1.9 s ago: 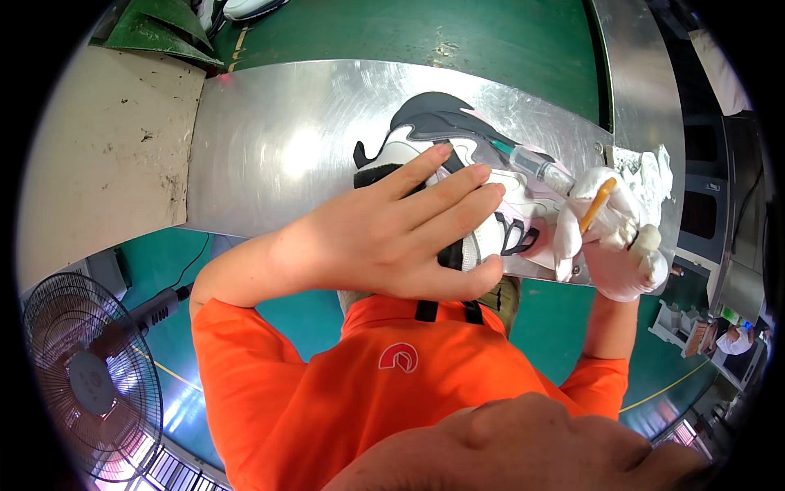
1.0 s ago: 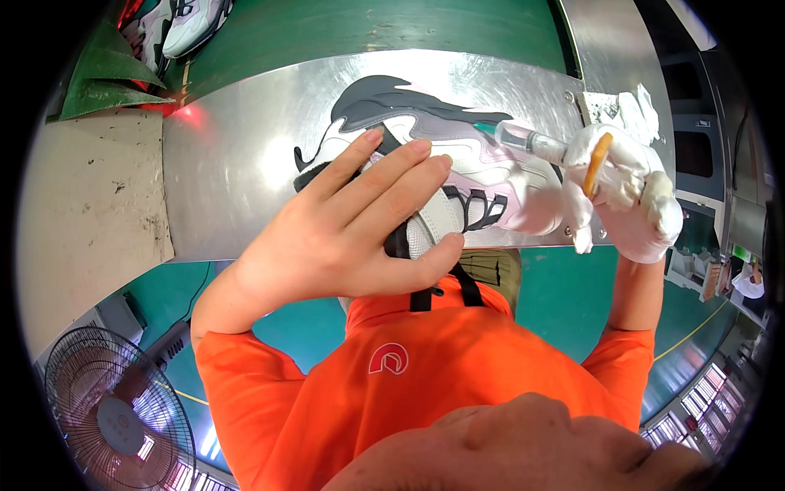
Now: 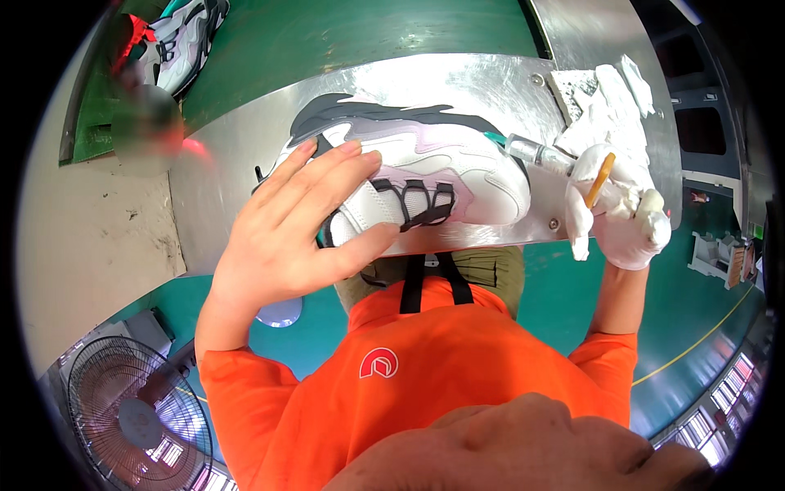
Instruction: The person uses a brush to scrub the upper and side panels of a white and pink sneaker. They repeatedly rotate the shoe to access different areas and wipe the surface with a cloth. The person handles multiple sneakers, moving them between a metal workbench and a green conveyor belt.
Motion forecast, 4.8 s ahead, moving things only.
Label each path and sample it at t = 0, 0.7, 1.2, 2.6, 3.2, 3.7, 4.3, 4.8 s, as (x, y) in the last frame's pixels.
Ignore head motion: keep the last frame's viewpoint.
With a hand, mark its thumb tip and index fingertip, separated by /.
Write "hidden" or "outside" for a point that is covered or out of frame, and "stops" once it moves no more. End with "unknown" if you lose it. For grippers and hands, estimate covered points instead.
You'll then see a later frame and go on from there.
glue syringe with green tip: (545, 156) (560, 189) (562, 207) (540, 193) (512, 188) (527, 178) (450, 35) (431, 42)
white and pink sneaker: (402, 166) (417, 191) (415, 198) (432, 155) (437, 125) (389, 133) (346, 140) (335, 120)
left hand: (364, 236)/(372, 214) (374, 264)/(387, 250) (385, 263)/(381, 252) (367, 228)/(376, 160) (309, 207)/(367, 85) (486, 124)/(482, 107) (269, 8)/outside (243, 14)/outside
right hand: (659, 221)/(568, 163) (645, 258)/(567, 201) (633, 272)/(566, 220) (523, 305)/(534, 233) (483, 296)/(508, 228) (513, 280)/(525, 210) (547, 246)/(488, 88) (574, 176)/(470, 68)

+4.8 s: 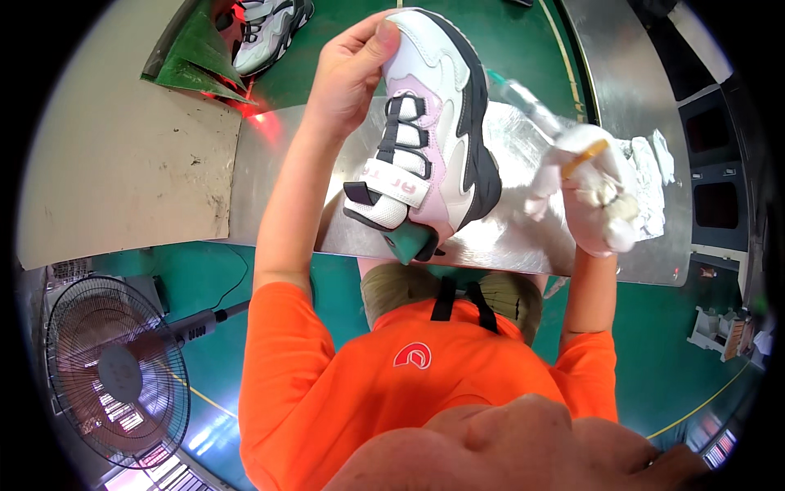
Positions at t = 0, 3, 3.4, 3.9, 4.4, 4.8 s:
glue syringe with green tip: (535, 110) (633, 220) (639, 196) (617, 240) (575, 213) (590, 223)
white and pink sneaker: (429, 141) (300, 16) stops
white and pink sneaker: hidden outside (565, 13) (464, 196) (464, 193) (467, 201)
left hand: (382, 22)/(411, 17) outside (524, 25)/outside (417, 245)/(430, 246) (422, 243)/(432, 242) (431, 254)/(449, 253)
right hand: (609, 223)/(550, 134) (581, 251)/(619, 231) (587, 224)/(625, 201) (643, 291)/(619, 248) (646, 293)/(582, 227) (648, 308)/(596, 241)

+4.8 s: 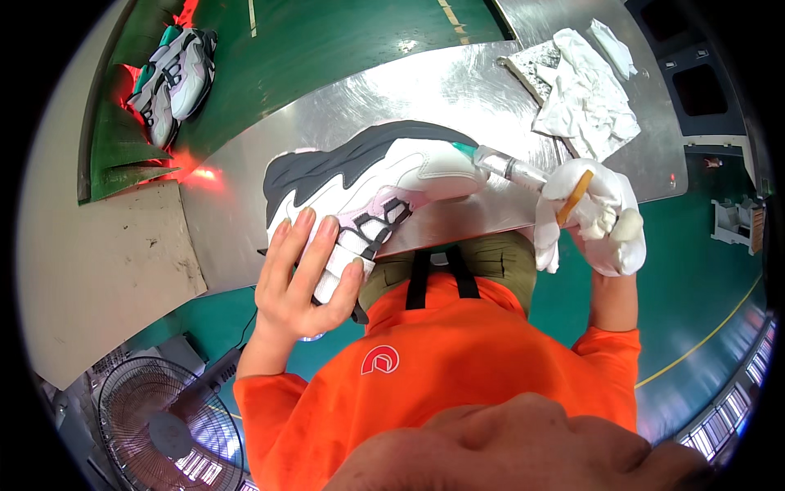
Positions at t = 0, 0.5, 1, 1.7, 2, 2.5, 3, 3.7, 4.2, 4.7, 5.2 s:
glue syringe with green tip: (512, 168) (524, 179) (529, 191) (520, 196) (508, 176) (488, 154) (481, 159) (429, 87) (297, 75) (353, 72) (397, 102)
white and pink sneaker: (365, 194) (369, 193) (374, 192) (373, 186) (375, 163) (374, 114) (369, 113) (341, 170) (327, 161) (332, 150) (339, 152)
left hand: (351, 260)/(356, 259) (357, 267)/(363, 262) (358, 262)/(367, 261) (351, 254)/(364, 249) (339, 240)/(345, 208) (331, 169)/(319, 101) (407, 50)/(422, 46) (278, 77)/(320, 12) (227, 90)/(253, 52) (230, 87)/(263, 76) (246, 82)/(286, 80)
right hand: (620, 263)/(536, 185) (619, 279)/(544, 201) (615, 294)/(541, 211) (528, 330)/(527, 228) (509, 314)/(512, 219) (478, 263)/(481, 195) (469, 268)/(475, 193) (544, 312)/(480, 147) (472, 203)/(357, 75) (452, 121)/(387, 76) (494, 155)/(427, 117)

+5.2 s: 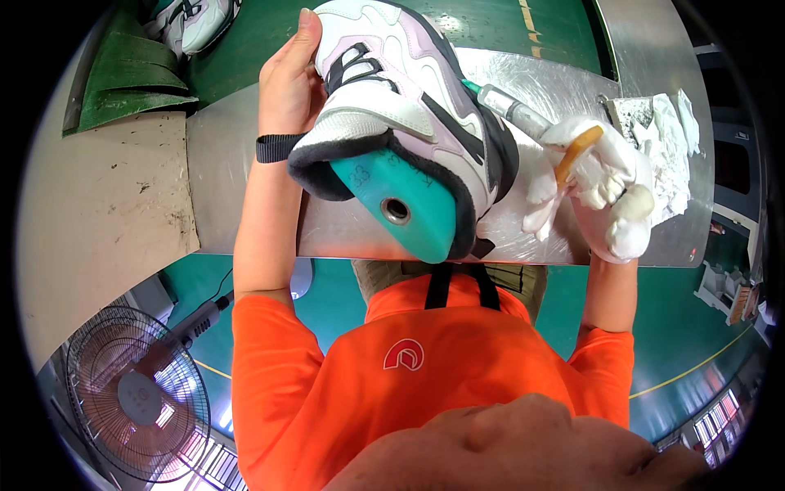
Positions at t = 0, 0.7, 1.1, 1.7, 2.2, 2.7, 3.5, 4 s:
glue syringe with green tip: (515, 112) (616, 102) hidden hidden (655, 172) (648, 181) (662, 198) (657, 212)
white and pink sneaker: (399, 129) (431, 110) (594, 237) (621, 303) (474, 139) (423, 101) (438, 105) (449, 143)
left hand: (307, 13)/(355, 25) outside (674, 197)/(659, 30) (667, 282)/(740, 192) (435, 18)/outside outside outside (399, 7)/(427, 15)
right hand: (607, 226)/(533, 138) (704, 231)/(647, 127) unknown

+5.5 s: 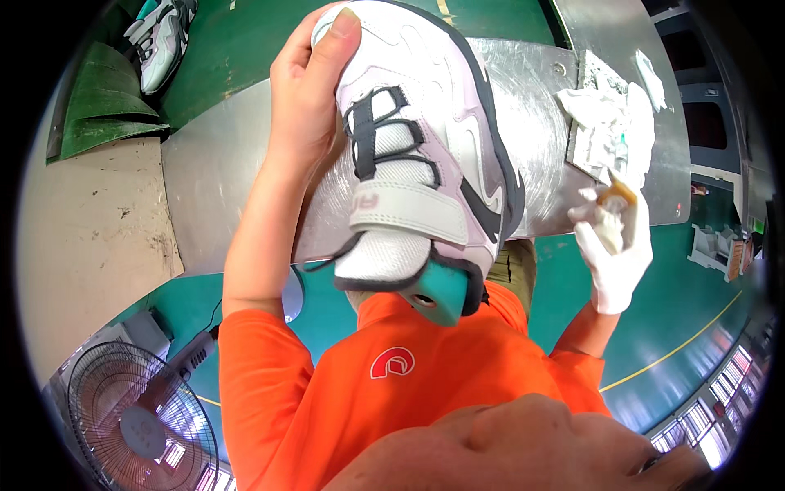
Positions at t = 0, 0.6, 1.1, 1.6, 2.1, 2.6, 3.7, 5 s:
glue syringe with green tip: (617, 172) (568, 178) (544, 158) (540, 165) (542, 167) (600, 137) (619, 153) (621, 181)
white and pink sneaker: (420, 153) (430, 156) (428, 157) (416, 163) (411, 159) (407, 142) (198, 25) (198, 25)
white and pink sneaker: outside outside outside outside outside outside outside (439, 208)
left hand: (330, 21)/(357, 11) (324, 30)/(333, 13) (325, 32)/(331, 14) (335, 26)/(339, 13) (333, 24)/(336, 16) (342, 21)/(362, 23) unknown
right hand: (580, 223)/(610, 176) (608, 367)/(592, 223) (587, 348)/(562, 190) (588, 346)/(555, 200) (608, 310)/(548, 190) (552, 183)/(577, 152) (558, 202)/(604, 167) (609, 222)/(610, 189)

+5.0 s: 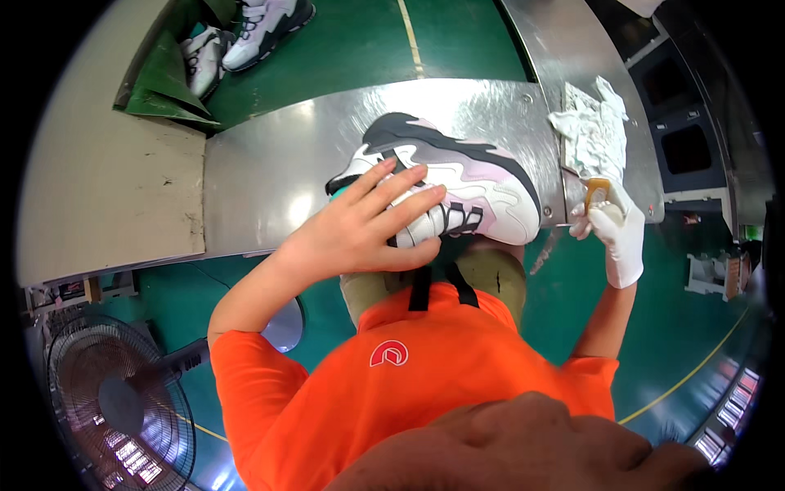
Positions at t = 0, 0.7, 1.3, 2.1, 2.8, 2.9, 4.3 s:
glue syringe with green tip: (591, 174) (472, 138) (513, 123) (592, 160) (481, 130) (481, 129) (519, 143)
white and pink sneaker: (444, 182) (434, 177) (444, 177) (446, 170) (431, 164) (432, 164) (446, 166)
left hand: (410, 237)/(424, 238) (415, 213)/(437, 225) (425, 217)/(436, 225) (424, 212)/(443, 212) (437, 211)/(441, 207) (437, 211)/(442, 207) (422, 210)/(444, 203)
right hand: (585, 207)/(585, 185) (571, 176)/(497, 147) (582, 183)/(545, 138) (588, 201)/(590, 168) (594, 156)/(505, 137) (593, 156)/(506, 136) (617, 153)/(546, 147)

